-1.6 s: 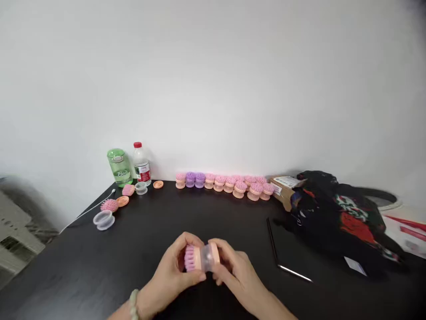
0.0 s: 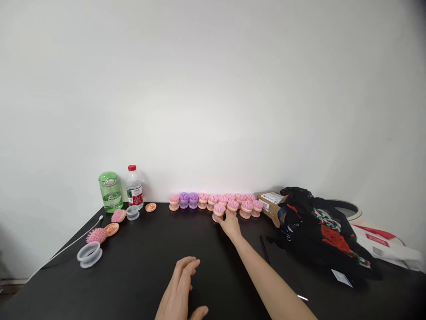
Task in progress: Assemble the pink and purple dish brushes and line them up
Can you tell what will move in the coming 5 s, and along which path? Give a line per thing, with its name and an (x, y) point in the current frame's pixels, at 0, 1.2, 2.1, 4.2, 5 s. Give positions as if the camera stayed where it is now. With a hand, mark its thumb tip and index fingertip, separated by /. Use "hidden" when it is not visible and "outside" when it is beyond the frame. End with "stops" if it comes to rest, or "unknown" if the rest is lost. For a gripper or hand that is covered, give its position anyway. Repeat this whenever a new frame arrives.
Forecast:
pink bristle brush head: (118, 216) (118, 216) (118, 216) (118, 216) (171, 265)
peach round brush cap: (151, 207) (151, 207) (151, 207) hidden (157, 236)
left hand: (195, 307)/(200, 263) (204, 306)/(205, 269) (190, 309)/(203, 266) (162, 211)/(160, 205) (171, 263)/(169, 257)
right hand: (218, 216)/(221, 213) (209, 214)/(213, 211) (215, 224)/(215, 219) unknown

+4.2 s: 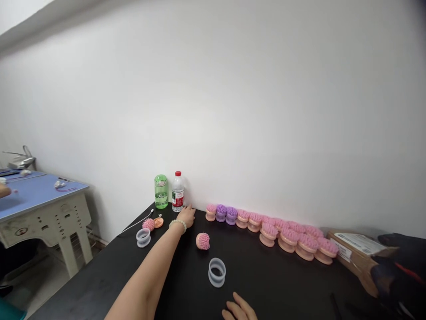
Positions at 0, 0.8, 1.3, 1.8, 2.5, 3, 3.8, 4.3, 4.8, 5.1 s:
pink bristle brush head: (203, 241) (203, 268) (226, 267) (251, 275) (256, 314) (251, 318) (252, 297) (254, 292) (253, 290) (251, 290)
clear plastic brush body: (217, 272) (217, 272) (217, 272) (234, 288) (225, 306) (220, 304) (228, 289) stops
left hand: (199, 217)/(198, 210) (203, 270)/(202, 263) (224, 273)/(216, 260) (235, 310)/(235, 284) outside/(238, 297) (234, 308)/(233, 307) (228, 289)/(230, 285) (232, 304)/(231, 272) (229, 293)/(227, 263) (233, 294)/(229, 279)

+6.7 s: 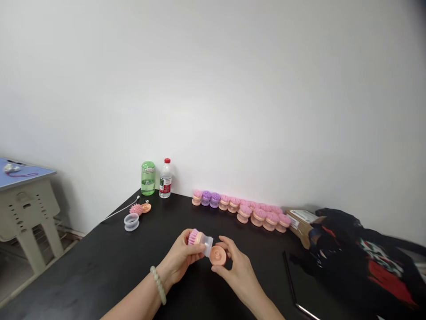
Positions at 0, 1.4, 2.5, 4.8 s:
pink bristle brush head: (196, 239) (210, 255) (211, 260) (236, 209)
clear plastic brush body: (206, 245) (221, 262) (224, 268) (235, 216)
peach round brush cap: (218, 256) (231, 263) (232, 271) (235, 218)
left hand: (207, 245)/(198, 234) (227, 276)/(214, 255) (227, 282)/(218, 254) (207, 227)/(209, 214)
right hand: (218, 268)/(217, 239) (228, 277)/(228, 253) (231, 255)/(223, 273) (214, 307)/(208, 299)

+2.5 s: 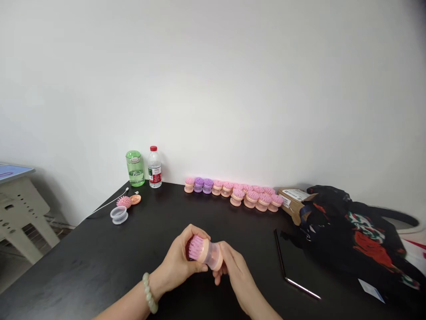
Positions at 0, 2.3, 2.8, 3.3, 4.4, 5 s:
pink bristle brush head: (198, 249) (228, 193) stops
clear plastic brush body: (212, 255) (227, 200) stops
peach round brush cap: (219, 258) (226, 202) stops
pink bristle brush head: (124, 203) (124, 203) (123, 206) (177, 213) (186, 225) (216, 222)
clear plastic brush body: (119, 215) (119, 215) (119, 215) (170, 232) (196, 246) (197, 240)
peach round brush cap: (135, 199) (135, 199) (135, 199) (184, 213) (198, 218) (197, 217)
left hand: (213, 269)/(205, 241) (198, 214)/(199, 200) (130, 193)/(128, 194) (189, 213)/(185, 206) (194, 259)/(193, 241) (198, 253)/(195, 238)
right hand: (219, 241)/(212, 258) (206, 288)/(199, 282) unknown

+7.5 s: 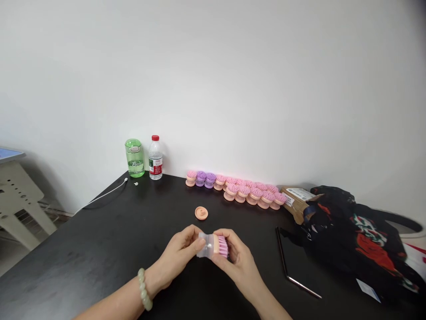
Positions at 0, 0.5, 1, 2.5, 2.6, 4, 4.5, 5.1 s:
pink bristle brush head: (220, 246) (218, 246) (201, 231) (194, 233) (196, 235) (210, 252) (205, 253) (204, 253)
clear plastic brush body: (206, 245) (203, 246) (189, 238) (208, 241) (206, 242) (220, 261) stops
peach round brush cap: (201, 212) (201, 212) (201, 212) (232, 245) (232, 246) (237, 270) (232, 264) (232, 262)
left hand: (208, 238)/(207, 243) (215, 264)/(209, 238) (202, 244)/(199, 225) (198, 236)/(202, 229) (194, 228)/(203, 232) (217, 264)/(215, 249) (216, 274)/(209, 249) (220, 283)/(204, 247)
right hand: (212, 251)/(213, 239) (213, 258)/(214, 237) (213, 235)/(215, 218) (224, 255)/(229, 233) (225, 256)/(229, 234) (224, 296)/(230, 247) (238, 286)/(233, 246) (232, 286)/(231, 248)

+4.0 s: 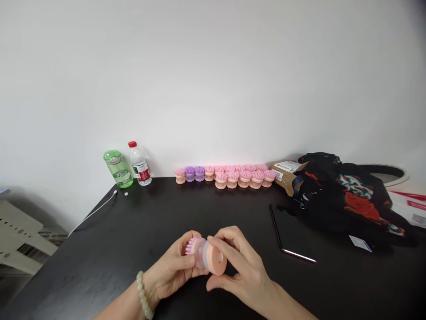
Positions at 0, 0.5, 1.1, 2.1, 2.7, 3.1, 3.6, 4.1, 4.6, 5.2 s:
pink bristle brush head: (193, 248) (186, 251) (186, 250) (187, 248) (195, 259) (204, 268) (192, 247) (191, 243) (202, 254) (192, 240)
clear plastic brush body: (203, 254) (199, 255) (201, 253) (199, 251) (211, 255) (216, 261) (206, 247) (204, 242) (214, 251) (205, 240)
peach round brush cap: (217, 260) (209, 256) (209, 254) (207, 253) (216, 256) (221, 266) (213, 249) (213, 243) (221, 252) (213, 241)
left hand: (199, 258)/(202, 243) (197, 269)/(195, 244) (202, 277)/(190, 243) (198, 244)/(194, 247) (214, 285)/(197, 250) (210, 273)/(209, 262) (212, 267)/(194, 239) (207, 255)/(194, 233) (206, 258)/(211, 253) (207, 249)/(197, 230)
right hand: (208, 288)/(208, 239) (219, 276)/(209, 238) (214, 276)/(209, 240) (212, 257)/(198, 248) (206, 242)/(206, 257) unknown

